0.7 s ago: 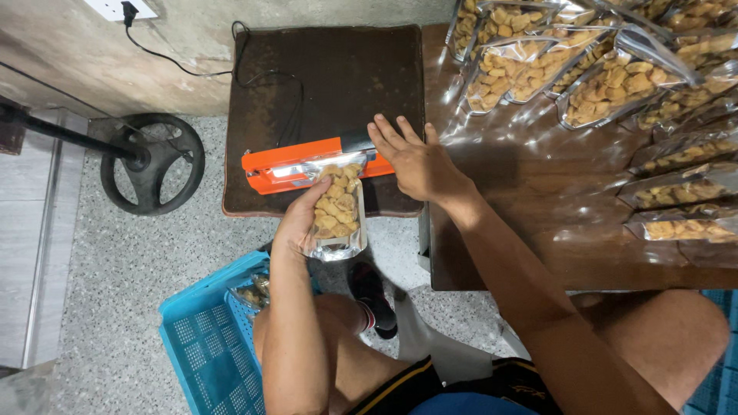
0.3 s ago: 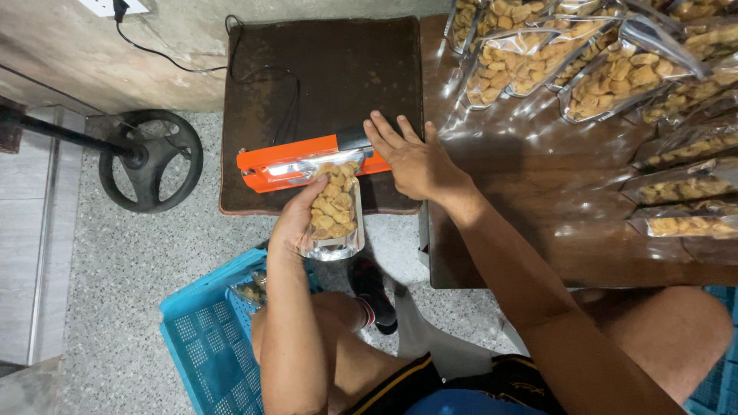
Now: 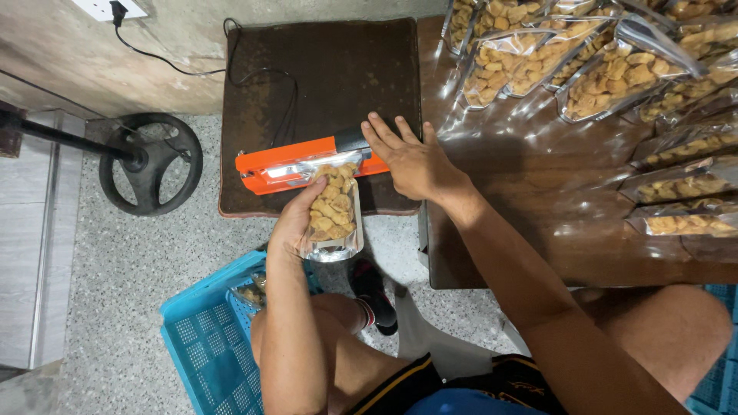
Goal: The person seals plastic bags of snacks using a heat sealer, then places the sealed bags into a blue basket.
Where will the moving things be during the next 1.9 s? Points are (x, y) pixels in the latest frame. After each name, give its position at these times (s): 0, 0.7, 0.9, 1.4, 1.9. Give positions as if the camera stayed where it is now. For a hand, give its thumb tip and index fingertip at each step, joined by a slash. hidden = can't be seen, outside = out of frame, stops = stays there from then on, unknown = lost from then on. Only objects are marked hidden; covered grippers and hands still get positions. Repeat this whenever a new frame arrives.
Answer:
clear plastic bag of snacks: (332, 207) (359, 234) (355, 238) (208, 336) (252, 369)
left hand: (322, 179)/(341, 178) (355, 212)/(366, 200) (352, 224)/(362, 197) (224, 346)/(168, 295) (244, 371)/(220, 374)
right hand: (405, 166)/(368, 123) (414, 154)/(375, 109) (393, 163)/(383, 123) (227, 305)/(202, 306) (240, 376)/(234, 374)

